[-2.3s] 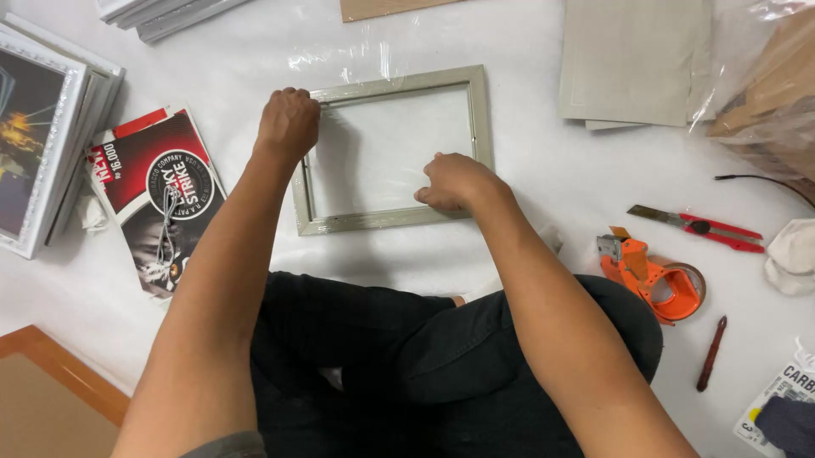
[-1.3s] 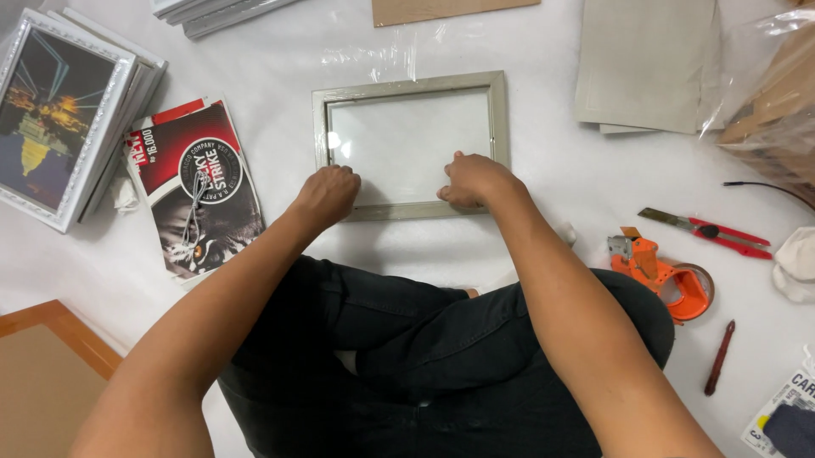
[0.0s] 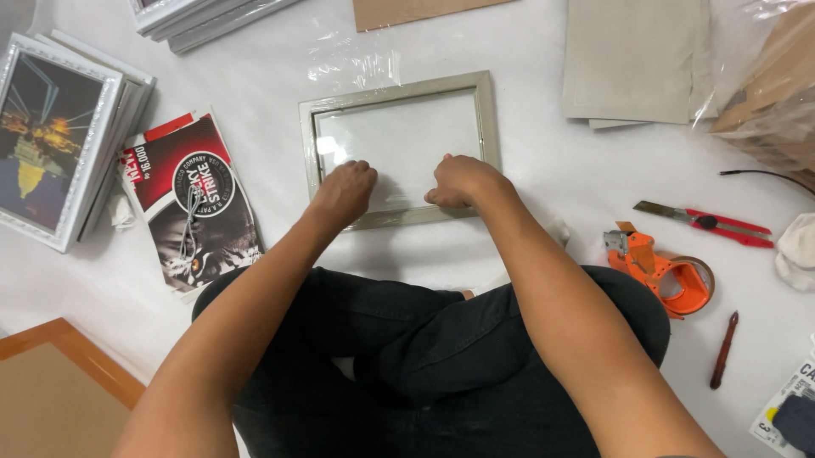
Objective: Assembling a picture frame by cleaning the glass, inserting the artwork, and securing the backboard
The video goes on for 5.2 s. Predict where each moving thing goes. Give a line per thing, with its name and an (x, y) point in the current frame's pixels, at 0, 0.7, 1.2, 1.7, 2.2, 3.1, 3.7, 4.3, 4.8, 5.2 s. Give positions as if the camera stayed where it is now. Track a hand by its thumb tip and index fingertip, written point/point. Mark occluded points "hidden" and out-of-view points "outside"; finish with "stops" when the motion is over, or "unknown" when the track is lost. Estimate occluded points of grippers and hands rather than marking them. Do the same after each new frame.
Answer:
left hand: (360, 184)/(365, 184) (373, 165)/(373, 161) (379, 116)/(378, 114) (391, 172)/(394, 169) (406, 211)/(408, 206) (416, 115)/(416, 111) (426, 187)/(427, 180) (433, 164)/(432, 160) (441, 99)/(444, 99) (446, 164)/(451, 161)
right hand: (437, 197)/(449, 193) (434, 203)/(441, 195) (437, 200)/(443, 193) (444, 199)/(450, 199) (449, 198)/(448, 195) (449, 198)/(450, 185) (445, 190)/(456, 184) (476, 156)/(476, 165) (487, 162)/(479, 170) (479, 157)/(480, 156)

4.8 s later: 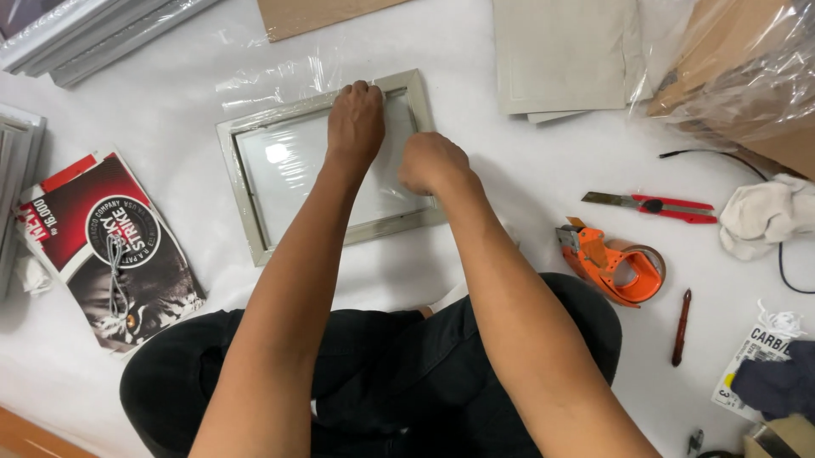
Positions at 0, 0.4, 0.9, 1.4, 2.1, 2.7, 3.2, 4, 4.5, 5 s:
small white cleaning tissue: hidden hidden hidden hidden hidden hidden hidden (326, 168) (324, 146) (327, 142)
left hand: (369, 105)/(372, 105) (386, 179)/(391, 175) (407, 216)/(410, 212) (397, 126)/(398, 125) (404, 156)/(406, 156) (423, 212)/(429, 211) (386, 128)/(387, 126) (315, 172)/(321, 177) (308, 168)/(310, 159) (315, 171)/(318, 172)
right hand: (428, 176)/(421, 186) (417, 174)/(421, 169) (428, 149)/(434, 129) (425, 157)/(438, 134) (422, 141)/(441, 119) (420, 141)/(442, 123) (419, 134)/(440, 123) (336, 179)/(342, 174) (337, 147)/(341, 143) (318, 161)/(347, 157)

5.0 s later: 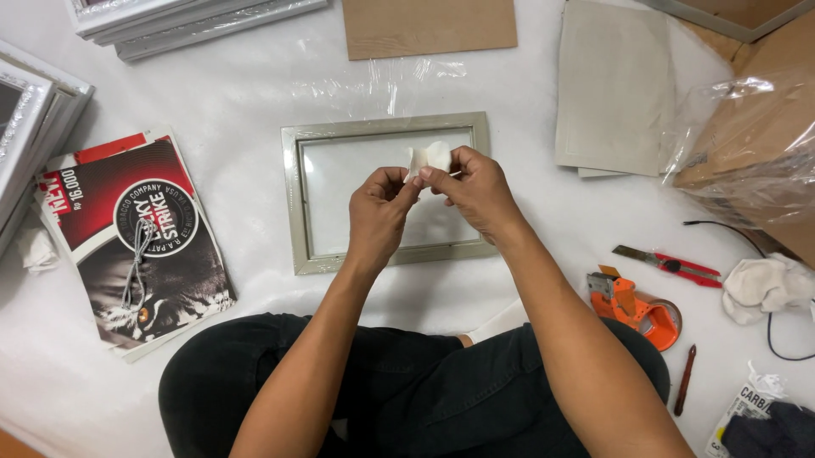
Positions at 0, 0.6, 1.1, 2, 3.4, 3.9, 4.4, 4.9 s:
small white cleaning tissue: (430, 159) (416, 174) (420, 170) (426, 203) (411, 204) (399, 169) (388, 133) (383, 135)
left hand: (419, 180)/(415, 182) (396, 168)/(383, 159) (397, 171)/(404, 161) (422, 214)/(425, 207) (412, 206)/(411, 206) (404, 219)/(406, 214) (381, 142)/(381, 143) (382, 236)/(382, 238)
right hand: (421, 172)/(436, 173) (429, 187)/(431, 185) (430, 176)/(430, 178) (484, 145)/(475, 145) (477, 150)/(467, 151) (459, 216)/(444, 199) (440, 222)/(433, 213) (437, 229)/(435, 220)

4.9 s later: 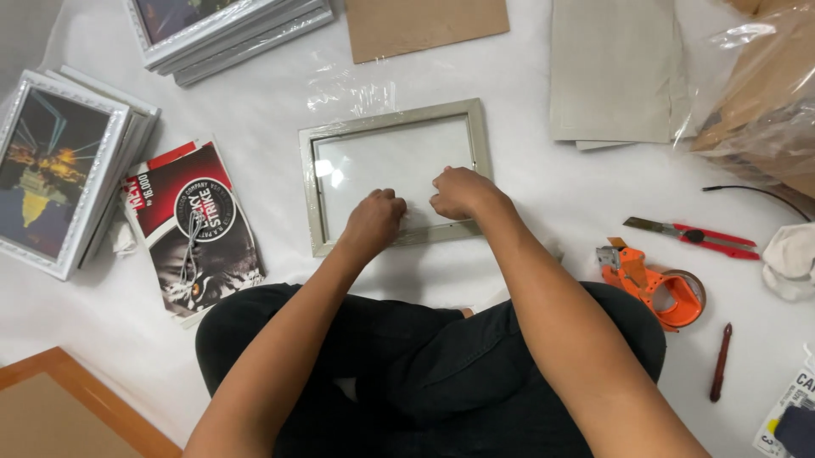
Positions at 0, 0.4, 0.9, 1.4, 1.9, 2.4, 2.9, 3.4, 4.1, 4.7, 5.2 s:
small white cleaning tissue: (396, 123) (393, 125) (390, 128) (383, 129) (376, 130) (369, 131) hidden hidden (325, 136) (335, 156) (343, 172)
left hand: (397, 212)/(398, 215) (391, 203)/(396, 200) (382, 138)/(384, 135) (381, 212)/(384, 215) (370, 197)/(372, 194) (364, 142)/(364, 138) (366, 211)/(369, 214) (361, 209)/(364, 204) (351, 151)/(354, 149) (344, 238)/(344, 238) (339, 190)/(339, 189)
right hand: (439, 199)/(444, 194) (443, 205)/(446, 193) (434, 209)/(442, 188) (432, 213)/(443, 196) (434, 215)/(440, 188) (430, 215)/(442, 187) (434, 219)/(444, 198) stops

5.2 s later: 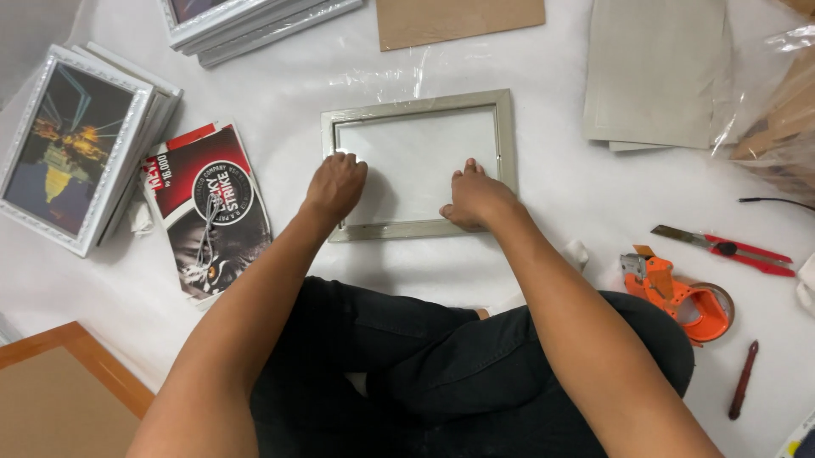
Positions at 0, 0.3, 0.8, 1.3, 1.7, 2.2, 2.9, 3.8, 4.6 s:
small white cleaning tissue: (355, 160) (354, 120) (360, 167) hidden hidden hidden hidden hidden hidden
left hand: (350, 179)/(350, 178) (350, 134)/(350, 134) (355, 185)/(357, 185) (349, 216)/(342, 220) (407, 203)/(392, 200) (483, 203)/(472, 200) (342, 191)/(337, 192) (489, 175)/(488, 175) (338, 176)/(338, 175)
right hand: (449, 209)/(461, 177) (450, 206)/(463, 176) (454, 205)/(467, 189) (487, 163)/(491, 166) (489, 164)/(490, 164) (493, 164)/(496, 164) (491, 167)/(493, 171) (498, 160)/(501, 162) (502, 165)/(501, 166)

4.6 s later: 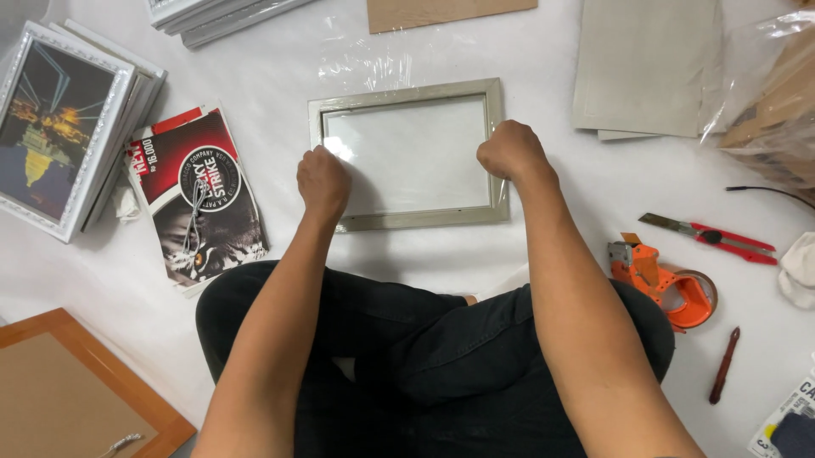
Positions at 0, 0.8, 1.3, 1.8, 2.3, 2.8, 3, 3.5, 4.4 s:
small white cleaning tissue: hidden hidden hidden hidden (482, 122) (362, 124) hidden hidden hidden
left hand: (329, 167)/(330, 166) (478, 157)/(473, 155) (344, 150)/(343, 151) (375, 144)/(373, 142) (478, 130)/(476, 132) (359, 131)/(361, 130) (323, 135)/(324, 135) (414, 123)/(417, 126) (469, 184)/(465, 188)
right hand: (499, 158)/(499, 158) (496, 150)/(498, 154) (497, 152)/(496, 163) (493, 158)/(491, 163) (490, 157)/(496, 159) (489, 155)/(494, 153) (489, 156)/(491, 154) (498, 153)/(499, 153) (504, 125)/(503, 113)

